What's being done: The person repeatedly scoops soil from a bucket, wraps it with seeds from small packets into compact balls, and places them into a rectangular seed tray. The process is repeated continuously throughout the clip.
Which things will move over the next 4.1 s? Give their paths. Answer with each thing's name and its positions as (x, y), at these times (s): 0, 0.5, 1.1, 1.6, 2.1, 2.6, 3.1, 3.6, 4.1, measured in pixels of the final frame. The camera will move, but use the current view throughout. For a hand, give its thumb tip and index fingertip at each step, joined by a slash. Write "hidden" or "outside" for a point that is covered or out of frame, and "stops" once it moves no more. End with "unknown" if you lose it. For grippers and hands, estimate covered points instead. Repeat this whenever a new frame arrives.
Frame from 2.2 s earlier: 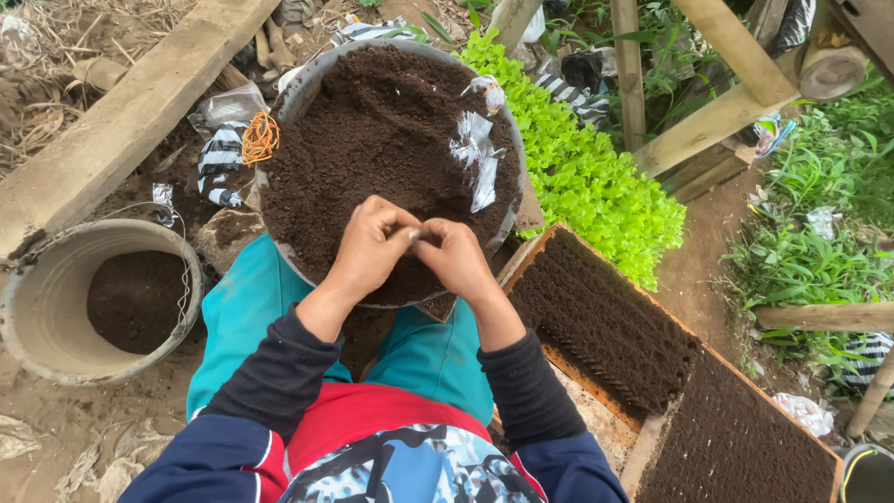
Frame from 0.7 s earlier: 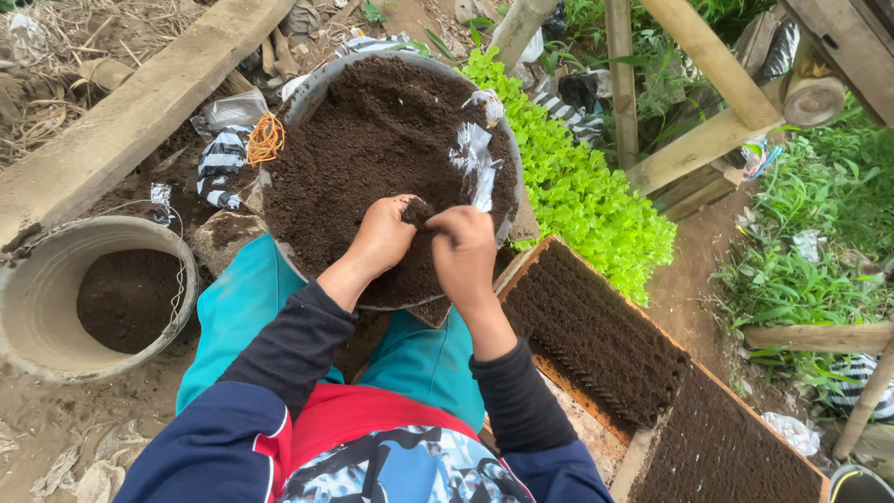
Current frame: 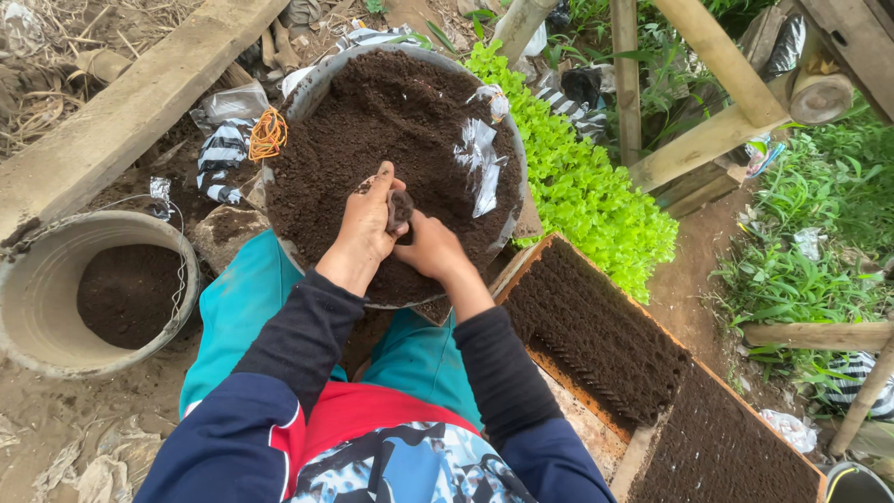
small clear plastic seedling bag: (400, 210) (405, 217) (430, 209) (569, 343) (531, 336) hidden hidden hidden hidden
small clear plastic seedling bag: hidden hidden hidden hidden hidden (496, 186) (453, 213) (425, 223) (424, 226)
left hand: (389, 165)/(402, 190) (363, 182)/(407, 199) (380, 167)/(424, 185) (438, 253)/(421, 251) (429, 249)/(421, 252) (432, 242)/(421, 244) (394, 202)/(395, 210) (432, 225)/(432, 234) (421, 227)/(425, 225)
right hand: (387, 247)/(401, 223) (439, 158)/(457, 148) (440, 219)/(452, 198) (570, 345)/(573, 342) (531, 339)/(536, 334) (486, 218)/(488, 219) (471, 217)/(474, 211) (444, 232)/(446, 216) (422, 237)/(424, 236)

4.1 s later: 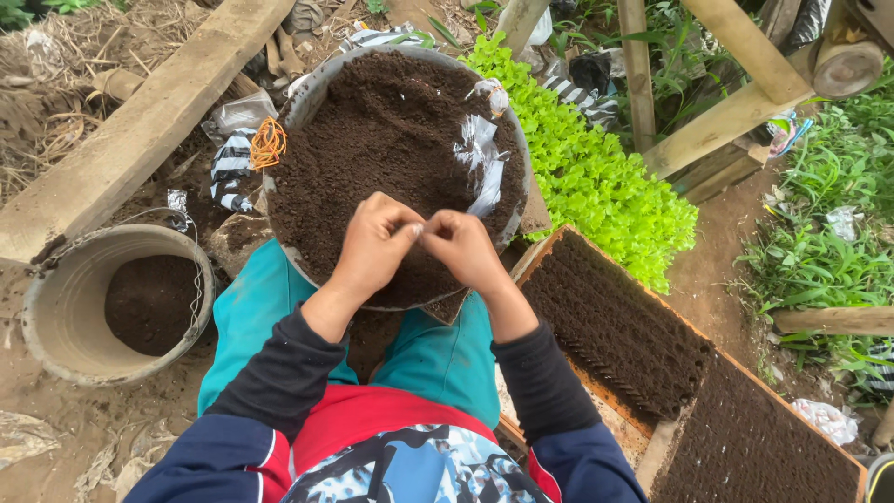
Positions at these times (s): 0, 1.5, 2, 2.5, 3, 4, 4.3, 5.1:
small clear plastic seedling bag: (422, 228) (422, 213) (409, 224) (392, 213) (408, 214) (571, 347) (556, 336) hidden
left hand: (418, 229)/(422, 227) (421, 225)/(442, 211) (394, 188)/(416, 209) (370, 165)/(386, 194) (362, 182)/(402, 192) (435, 248)/(422, 252) (435, 247)/(422, 252) (396, 220)/(391, 232)
right hand: (421, 238)/(423, 238) (456, 210)/(450, 190) (420, 238)/(414, 219) (397, 226)/(399, 205) (420, 163)/(440, 150) (571, 349)/(574, 349) (556, 334)/(561, 334) (421, 251)/(422, 238)

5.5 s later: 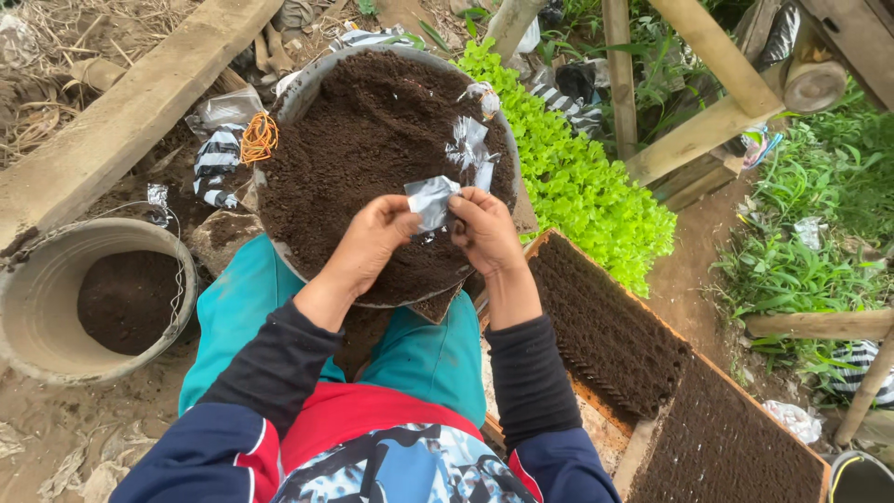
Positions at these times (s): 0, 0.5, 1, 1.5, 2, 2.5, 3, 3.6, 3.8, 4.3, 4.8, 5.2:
small clear plastic seedling bag: (430, 201) (411, 214) (367, 171) (376, 195) (406, 208) (413, 215) (383, 207) (390, 213) (390, 209) (532, 242) (565, 356) (554, 343)
left hand: (424, 216)/(415, 205) (403, 199)/(412, 213) (350, 160)/(358, 149) (377, 187)/(387, 178) (405, 214)/(425, 204) (397, 204)/(417, 204) (361, 162)/(382, 187) (345, 179)/(393, 192) (344, 174)/(385, 184) (407, 200)/(405, 212) (432, 247)/(412, 248) (430, 243)/(413, 248)
right hand: (448, 199)/(453, 198) (413, 232)/(418, 210) (338, 248)/(338, 206) (433, 168)/(426, 159) (439, 179)/(445, 153) (421, 230)/(417, 222) (394, 256)/(418, 242) (413, 152)/(432, 140) (407, 175)/(423, 158) (531, 248)/(546, 239) (565, 354)/(571, 355) (552, 345)/(553, 339)

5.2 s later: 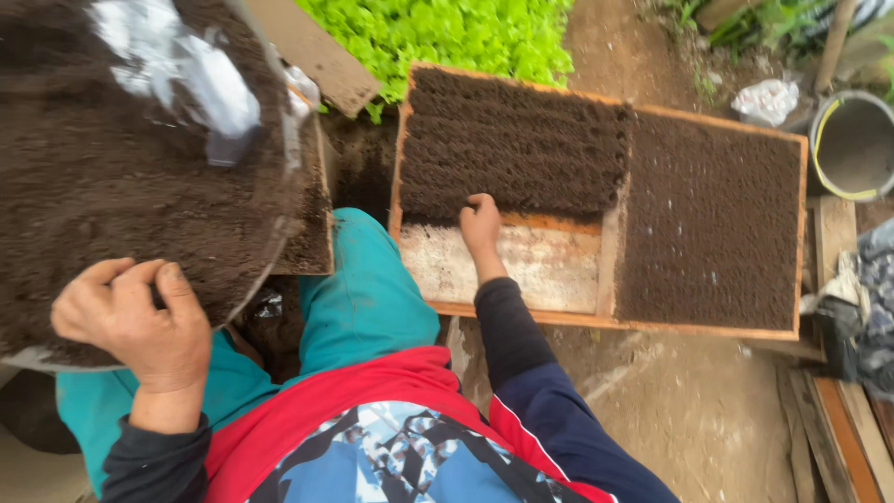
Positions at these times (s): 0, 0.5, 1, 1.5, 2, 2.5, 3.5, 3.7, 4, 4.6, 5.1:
small clear plastic seedling bag: (230, 145) (223, 148) (143, 202) (130, 232) (162, 243) (6, 259) (133, 201) (126, 196) (138, 220) (92, 239) (119, 216)
left hand: (164, 263)/(165, 272) (128, 283)/(127, 291) (48, 254)/(38, 240) (118, 228)/(137, 244) (161, 257)/(94, 215) outside (126, 222)/(133, 225) (122, 219)/(142, 218) (108, 232)/(122, 205) (38, 232)/(61, 217) (117, 229)/(128, 208)
right hand: (470, 209)/(470, 199) (226, 177)/(224, 156) (135, 186)/(129, 173) (115, 256)/(122, 244) (168, 233)/(151, 235) (85, 258)/(72, 225) (70, 151)/(43, 116) (101, 196)/(62, 185) (163, 266)/(142, 239) (138, 259)/(133, 223) (88, 195)/(29, 196)

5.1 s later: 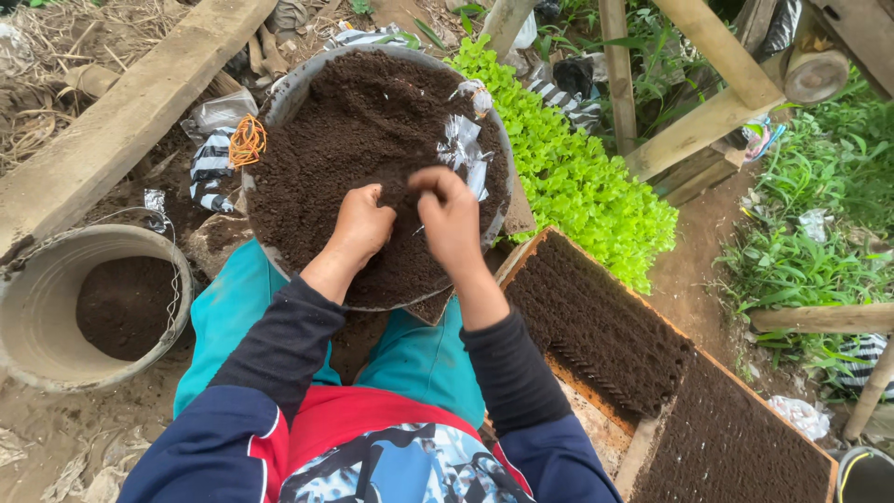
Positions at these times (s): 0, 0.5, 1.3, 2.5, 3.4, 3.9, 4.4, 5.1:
small clear plastic seedling bag: (386, 210) (390, 223) (380, 216) (572, 356) hidden hidden hidden hidden
small clear plastic seedling bag: hidden hidden (391, 148) (391, 148) (391, 148) (407, 206) (401, 216) (348, 193)
left hand: (385, 216)/(400, 210) (373, 178)/(393, 205) (336, 176)/(375, 195) (410, 240)/(387, 248) (364, 212)/(357, 221) (371, 199)/(359, 192) (408, 210)/(404, 227) (327, 174)/(335, 157)
right hand: (429, 195)/(411, 179) (392, 240)/(395, 217) (409, 151)/(421, 133) (571, 356)/(574, 357) (410, 180)/(402, 171) (414, 202)/(411, 195) (407, 227)/(406, 215) (363, 235)/(356, 222)

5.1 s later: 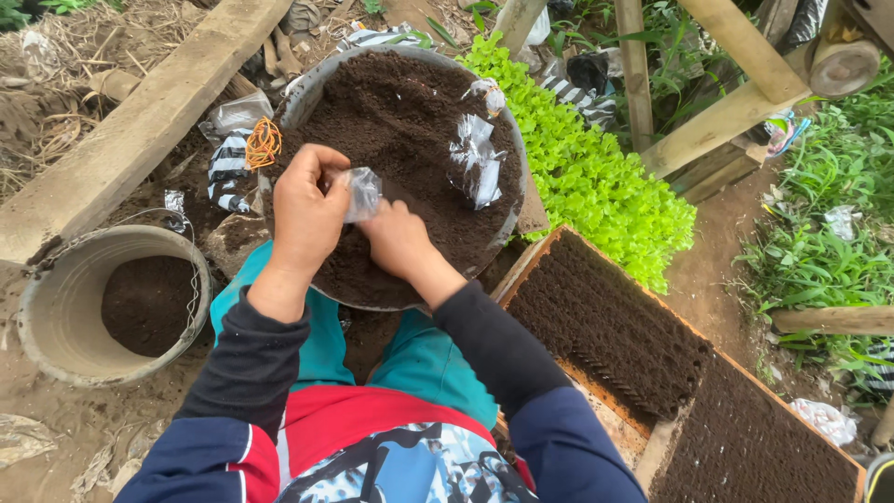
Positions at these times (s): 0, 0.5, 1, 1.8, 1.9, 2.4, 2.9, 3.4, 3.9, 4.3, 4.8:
small clear plastic seedling bag: (359, 194) (363, 214) (397, 211) (381, 208) (374, 207) (373, 209) (389, 209) (563, 253) (591, 361) (593, 349) hidden
left hand: (338, 175)/(346, 159) (354, 191)/(360, 176) (392, 224)/(412, 209) (361, 173)/(379, 198) (350, 167)/(367, 194) (339, 172)/(370, 190) (348, 173)/(382, 178) (410, 196)/(410, 207) (394, 226)/(379, 236) stops
right hand: (375, 235)/(367, 222) (403, 150)/(404, 130) (423, 176)/(425, 148) (397, 230)/(389, 201) (414, 196)/(411, 182) (398, 160)/(403, 143) (406, 166)/(421, 151) (558, 260)/(576, 249) (584, 361)/(587, 362) (589, 353)/(591, 343) (498, 181)/(503, 175)

